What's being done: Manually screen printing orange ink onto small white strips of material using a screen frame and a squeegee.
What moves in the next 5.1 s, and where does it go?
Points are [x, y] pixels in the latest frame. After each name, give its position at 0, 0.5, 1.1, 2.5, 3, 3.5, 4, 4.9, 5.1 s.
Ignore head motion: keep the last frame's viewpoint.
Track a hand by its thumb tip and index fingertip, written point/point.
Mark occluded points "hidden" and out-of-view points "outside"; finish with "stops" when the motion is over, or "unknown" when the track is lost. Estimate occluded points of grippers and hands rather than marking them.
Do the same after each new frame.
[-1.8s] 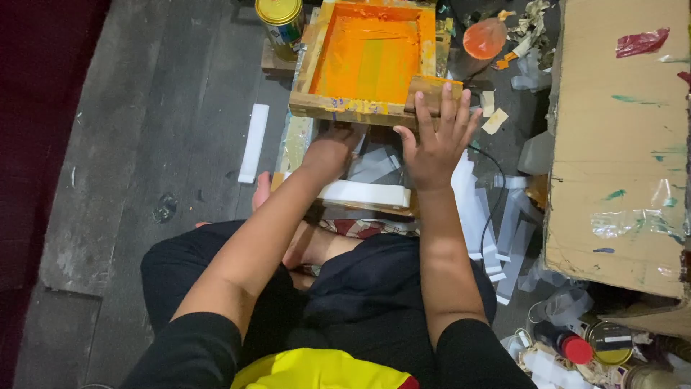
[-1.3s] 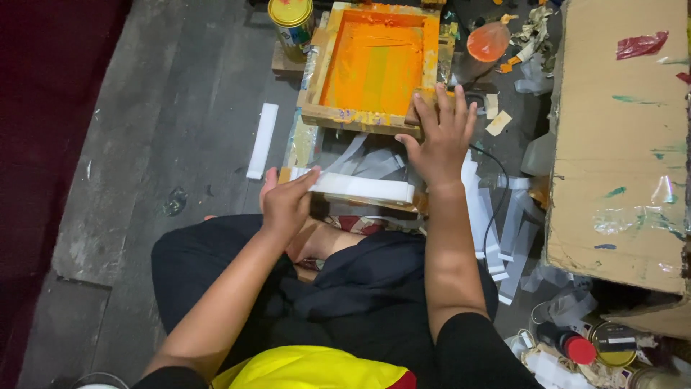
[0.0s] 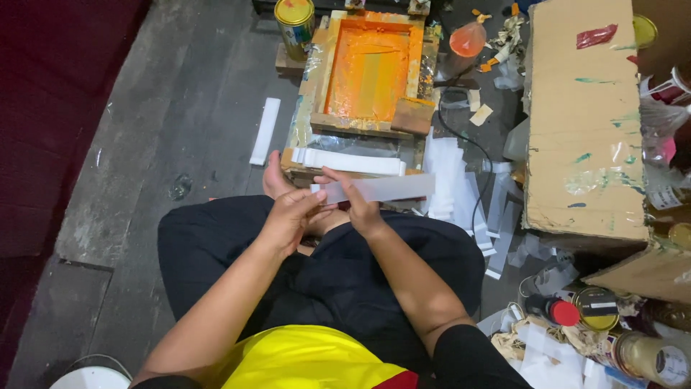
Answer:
translucent white strip: [374, 189] [342, 171] [329, 165] [333, 156] [334, 159] [335, 158] [335, 159] [292, 171] [301, 179]
left hand: [324, 193]/[322, 200] [279, 165]/[281, 167] [272, 161]/[270, 164] [277, 167]/[272, 159] [277, 175]/[275, 159] [277, 173]/[279, 154] [281, 173]/[278, 156] [309, 168]/[312, 139] [319, 169]/[331, 147]
right hand: [341, 181]/[321, 169] [385, 166]/[363, 154] [381, 161]/[372, 157] [383, 158]/[380, 149] [382, 158]/[384, 153] [378, 157]/[383, 145] [377, 156]/[391, 127] [349, 172]/[352, 168] [343, 181]/[348, 180]

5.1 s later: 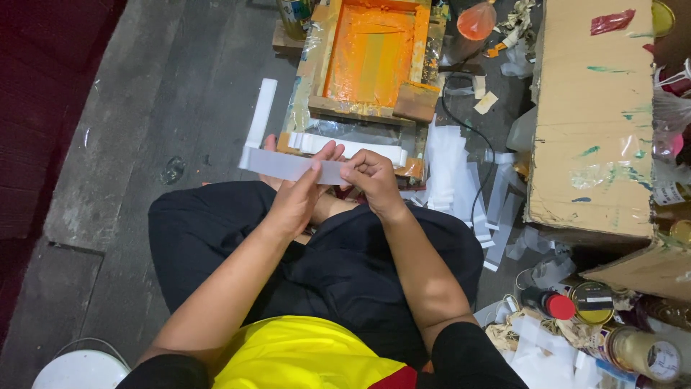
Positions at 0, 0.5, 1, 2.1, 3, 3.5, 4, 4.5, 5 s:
translucent white strip: [298, 169] [305, 160] [335, 155] [358, 171] [294, 183] [293, 181] [275, 136] [274, 107] [277, 128]
left hand: [317, 159]/[330, 136] [282, 150]/[270, 136] [279, 153]/[293, 143] [307, 175]/[314, 175] [245, 184]/[245, 184] [253, 184]/[250, 174] [254, 156]/[251, 151] [264, 150]/[267, 143] [261, 156]/[266, 158]
right hand: [341, 171]/[347, 171] [367, 159]/[373, 158] [401, 143]/[403, 148] [347, 162]/[337, 161] [350, 173]/[348, 168] [340, 177]/[341, 171] [300, 124]/[297, 112] [282, 73]/[276, 72] [287, 100]/[280, 104]

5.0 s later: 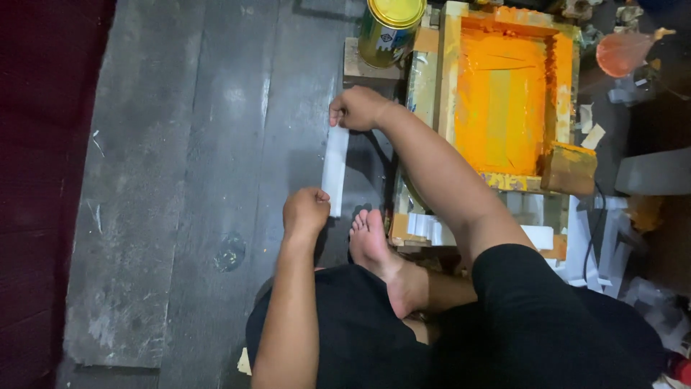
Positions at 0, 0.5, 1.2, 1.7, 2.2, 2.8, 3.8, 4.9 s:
left hand: [320, 204]/[325, 202] [320, 207]/[326, 202] [328, 211]/[327, 196] [340, 220]/[329, 225] [342, 222]/[327, 223] [346, 220]/[335, 225] [349, 215]/[354, 185] [343, 205]/[346, 190]
right hand: [347, 122]/[336, 126] [348, 121]/[334, 124] [346, 124]/[335, 125] [346, 126]/[338, 123] [346, 126]/[341, 119] [347, 134]/[334, 113] stops

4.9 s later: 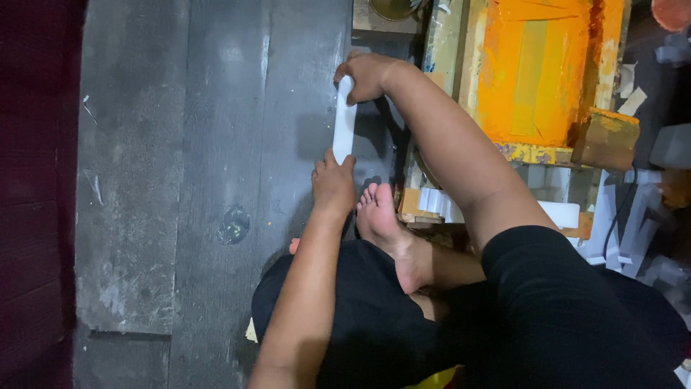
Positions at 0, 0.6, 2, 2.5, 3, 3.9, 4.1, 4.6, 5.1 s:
left hand: [346, 177]/[349, 161] [346, 176]/[350, 156] [349, 180]/[349, 152] [345, 169]/[344, 152] [350, 175]/[346, 150] [340, 151]/[331, 138] [343, 162]/[327, 147] [441, 266]/[450, 238] [445, 249]/[458, 221]
right hand: [356, 103]/[340, 80] [356, 105]/[340, 84] [354, 104]/[340, 76] [354, 104]/[340, 78] [352, 101]/[338, 73] [428, 196]/[430, 171] [503, 249]/[512, 227] [516, 252]/[538, 240] [496, 237]/[500, 214]

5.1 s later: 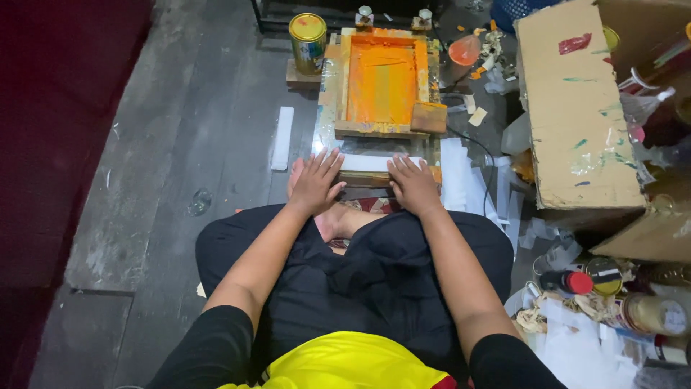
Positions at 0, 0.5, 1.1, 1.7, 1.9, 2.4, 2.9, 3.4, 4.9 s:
translucent white strip: [369, 163] [369, 163] [369, 163] [361, 158] [362, 156] [361, 146] [383, 140] [409, 158] [353, 146]
left hand: [346, 183]/[345, 155] [336, 170]/[340, 153] [331, 167]/[337, 156] [331, 163]/[333, 159] [329, 164]/[333, 161] [329, 146]/[332, 144] [331, 145]/[331, 145] [372, 156]/[364, 159] [300, 146]/[297, 149]
right hand: [391, 183]/[386, 163] [392, 176]/[381, 161] [391, 173]/[382, 164] [387, 166]/[386, 167] [386, 164]/[386, 165] [394, 150]/[393, 146] [429, 142]/[410, 122] [382, 152]/[365, 131] [399, 139]/[397, 136]

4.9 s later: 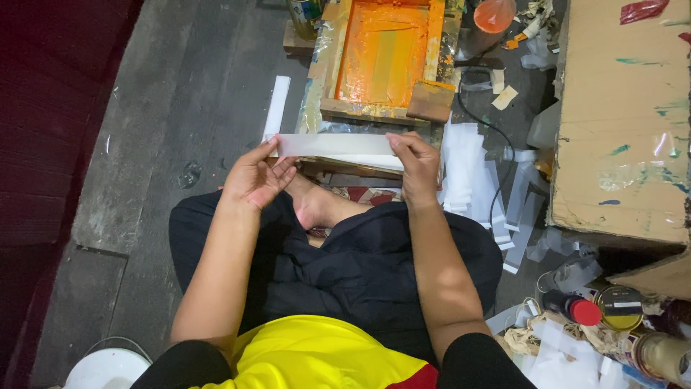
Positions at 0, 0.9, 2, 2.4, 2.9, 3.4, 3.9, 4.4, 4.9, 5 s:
translucent white strip: [335, 145] [347, 149] [315, 163] [317, 174] [324, 165] [354, 152] [371, 153] [409, 183] [401, 193] [397, 190]
left hand: [275, 140]/[274, 142] [290, 154]/[287, 144] [331, 152]/[332, 118] [356, 160]/[362, 128] [324, 150]/[331, 122] [297, 139]/[308, 115] [319, 151]/[334, 145] [382, 233]/[390, 234] [383, 252]/[393, 246] [376, 249]/[390, 240]
right hand: [389, 140]/[388, 137] [405, 146]/[409, 146] [375, 159]/[387, 132] [360, 174]/[368, 149] [381, 165]/[390, 140] [410, 151]/[422, 124] [427, 143]/[443, 116] [437, 136]/[455, 113] [417, 139]/[431, 117] [418, 138]/[432, 115]

